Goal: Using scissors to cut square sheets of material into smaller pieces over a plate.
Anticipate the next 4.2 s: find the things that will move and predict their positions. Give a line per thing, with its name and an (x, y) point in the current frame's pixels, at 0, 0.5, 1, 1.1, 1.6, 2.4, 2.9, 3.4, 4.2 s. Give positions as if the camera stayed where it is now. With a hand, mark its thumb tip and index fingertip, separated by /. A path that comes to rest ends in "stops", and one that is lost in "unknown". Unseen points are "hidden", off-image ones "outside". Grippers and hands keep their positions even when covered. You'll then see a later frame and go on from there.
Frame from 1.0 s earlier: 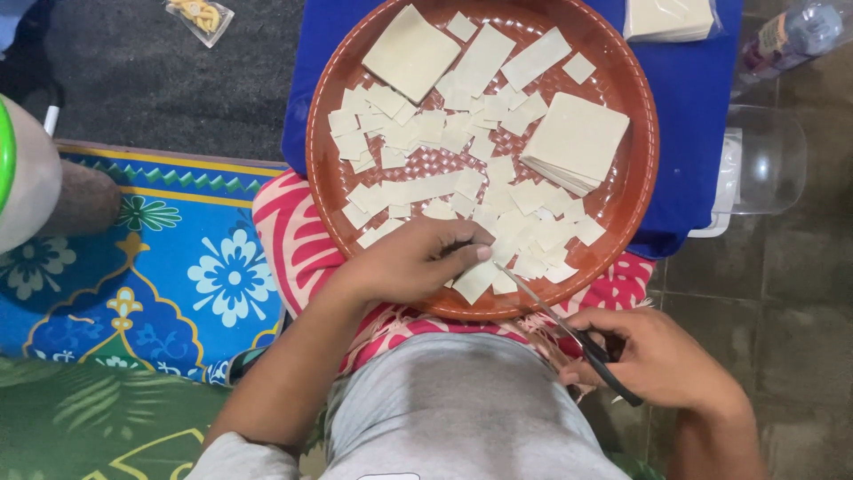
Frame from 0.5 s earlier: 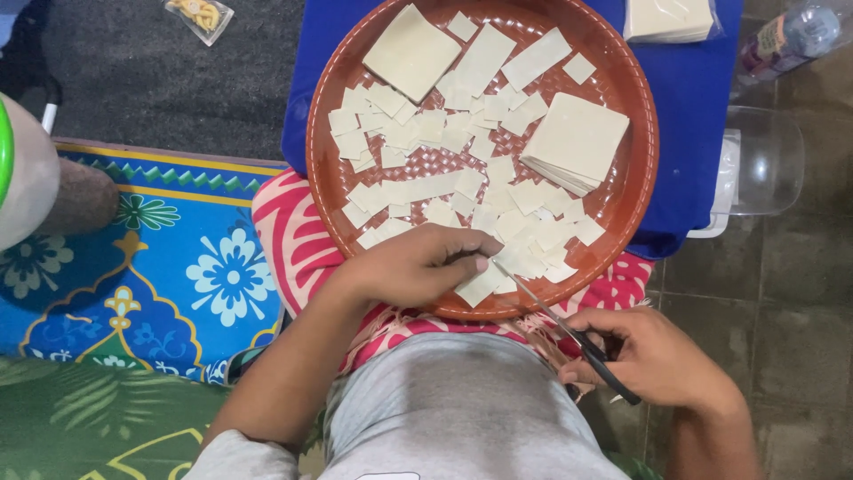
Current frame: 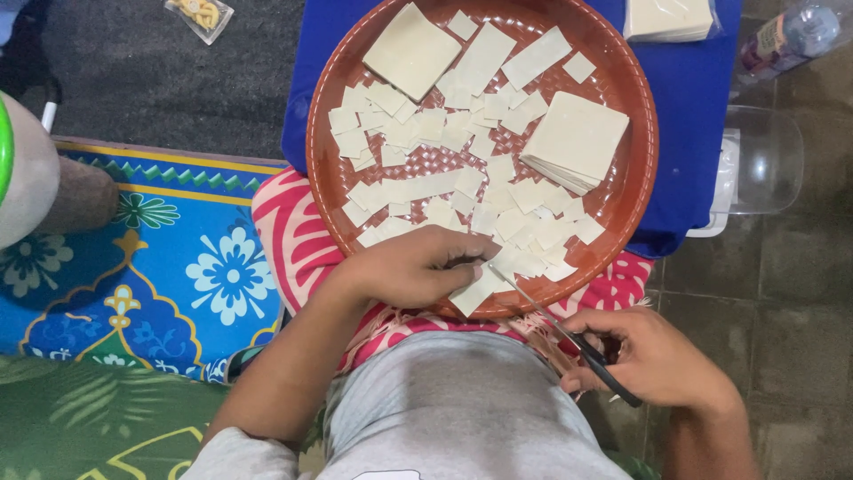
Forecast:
cream strip of sheet material: (477, 289) (477, 288) (477, 286) (477, 285) (477, 285) (476, 281) (477, 284) (477, 282) (485, 235)
left hand: (466, 274)/(492, 261) (463, 273)/(495, 265) (465, 270)/(494, 263) (464, 271)/(494, 266) (465, 271)/(491, 255) (468, 263)/(493, 250) (468, 267)/(496, 254) (471, 264)/(510, 257) (484, 224)/(493, 204)
right hand: (565, 389)/(557, 349) (564, 388)/(556, 351) (560, 384)/(555, 351) (558, 383)/(557, 355) (558, 379)/(552, 352) (566, 387)/(557, 354) (568, 386)/(555, 351) (565, 380)/(552, 343) (544, 370)/(544, 333)

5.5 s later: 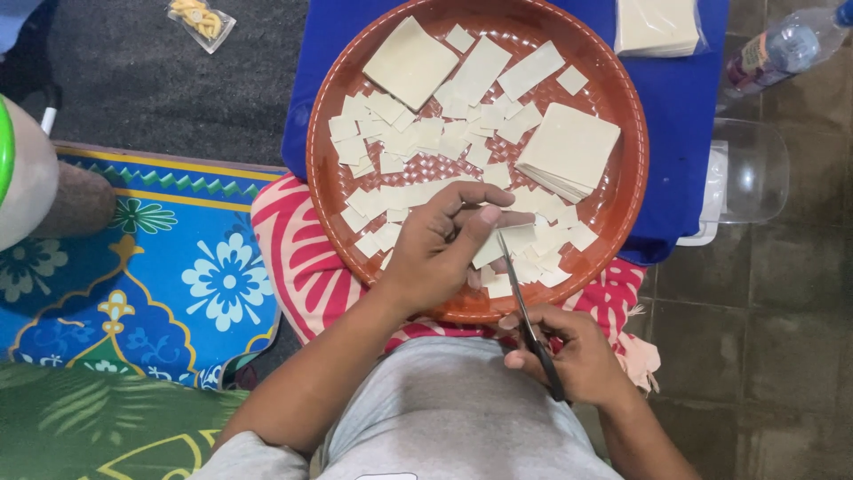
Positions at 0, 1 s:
black-handled scissors: (526, 324) (539, 310)
cream strip of sheet material: (498, 244) (520, 233)
left hand: (493, 216)/(507, 199) (505, 241)/(514, 226)

